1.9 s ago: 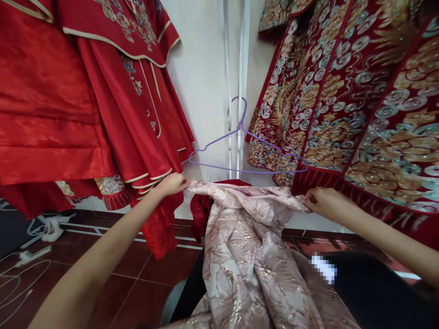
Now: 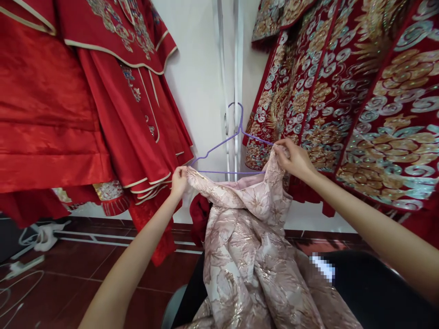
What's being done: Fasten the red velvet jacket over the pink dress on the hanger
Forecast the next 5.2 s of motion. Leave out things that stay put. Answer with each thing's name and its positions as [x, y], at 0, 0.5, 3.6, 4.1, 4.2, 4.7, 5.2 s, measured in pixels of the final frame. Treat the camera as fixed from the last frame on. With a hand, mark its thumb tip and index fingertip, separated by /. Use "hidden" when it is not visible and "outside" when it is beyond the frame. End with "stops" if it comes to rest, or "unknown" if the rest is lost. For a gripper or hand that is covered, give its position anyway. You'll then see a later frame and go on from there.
red velvet jacket: [200, 213] [200, 213] [238, 179] [242, 181] [241, 181] [244, 181] [248, 175]
left hand: [186, 167]/[188, 170] [187, 164]/[189, 168] [194, 172]/[195, 170] [197, 179]/[197, 177] [198, 181]/[197, 178] [203, 185]/[202, 184] [194, 169]/[192, 167]

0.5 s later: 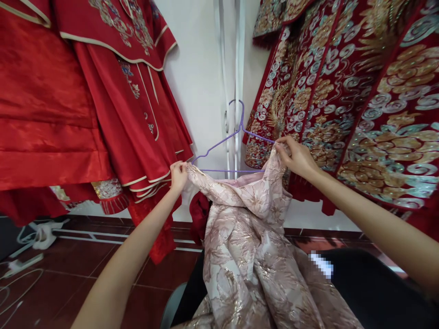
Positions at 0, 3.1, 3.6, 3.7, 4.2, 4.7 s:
red velvet jacket: [200, 212] [239, 177] [242, 179] [242, 180] [244, 179] [248, 173]
left hand: [186, 162]/[188, 166] [193, 170]/[194, 168] [197, 178]/[196, 175] [197, 179]/[197, 177] [203, 183]/[201, 182] [193, 167]/[192, 165]

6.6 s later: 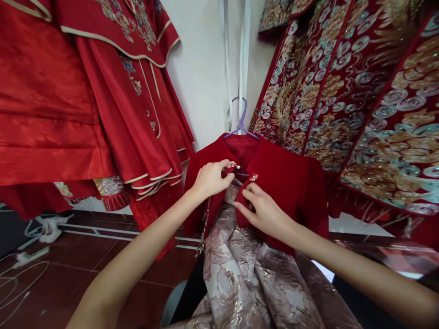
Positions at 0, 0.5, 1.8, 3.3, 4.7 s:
red velvet jacket: [264, 178] [262, 192] [259, 193] [262, 180] [256, 186]
left hand: [232, 175]/[231, 174] [227, 175]/[223, 171] [227, 171]/[230, 167] [231, 169]/[238, 171] [221, 194]/[221, 197]
right hand: [236, 201]/[239, 206] [257, 175]/[260, 169] [237, 169]/[235, 166] [240, 186]/[249, 177] [222, 202]/[222, 195]

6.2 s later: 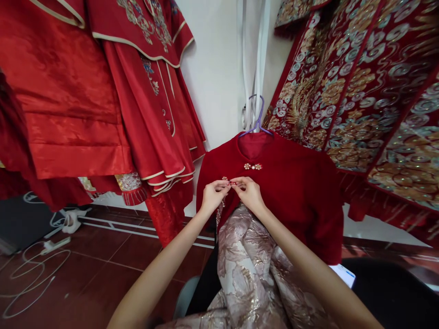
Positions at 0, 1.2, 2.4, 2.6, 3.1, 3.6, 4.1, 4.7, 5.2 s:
left hand: [231, 187]/[230, 184] [227, 199]/[226, 195] [228, 212]/[227, 205] [230, 213]/[229, 205] [230, 210]/[227, 204] [231, 207]/[227, 203] [229, 206]/[228, 205] [224, 205]/[226, 202] [230, 206]/[228, 204]
right hand: [234, 185]/[231, 182] [255, 212]/[252, 208] [247, 218]/[247, 215] [235, 211]/[234, 208] [233, 202]/[234, 202] [233, 204]/[234, 203] [233, 204]/[234, 204] [238, 205]/[238, 205] [236, 207]/[234, 201]

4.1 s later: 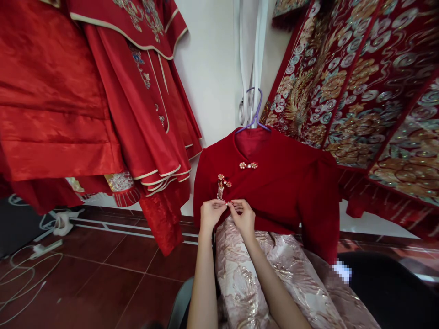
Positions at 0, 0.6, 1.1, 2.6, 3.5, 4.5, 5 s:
red velvet jacket: [264, 185] [264, 185] [264, 185] [266, 185] [269, 183] [278, 193] [273, 156]
left hand: [226, 205]/[225, 204] [221, 204]/[223, 201] [228, 205]/[226, 203] [227, 181]/[230, 178] [252, 166]/[252, 164] [226, 156]/[229, 136] [203, 157]/[202, 142]
right hand: [231, 203]/[232, 203] [236, 204]/[236, 204] [233, 206]/[232, 200] [245, 213]/[249, 210] [245, 214]/[248, 210] [265, 153]/[284, 129] [331, 163]/[323, 146]

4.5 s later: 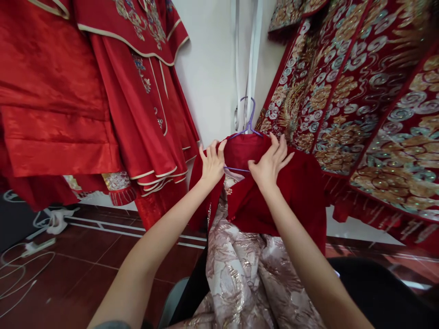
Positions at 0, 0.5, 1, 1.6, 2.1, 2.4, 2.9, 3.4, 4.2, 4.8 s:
red velvet jacket: [264, 196] [261, 162] [258, 159] [207, 209] stops
pink brocade dress: [248, 272] [248, 272] [248, 272] [256, 253] [258, 257] [256, 258] [256, 261] [257, 262] [256, 260] [256, 258]
purple hanger: [248, 131] [248, 131] [248, 131] [248, 131] [248, 131] [248, 131] [248, 131] [248, 131] [256, 139] [257, 137]
left hand: [220, 160]/[223, 141] [199, 160]/[198, 146] unknown
right hand: [257, 158]/[274, 137] [317, 170]/[310, 154] [319, 146]/[320, 140] [298, 153]/[299, 155] [308, 157]/[300, 154] [317, 166]/[311, 160] [308, 206]/[304, 205] unknown

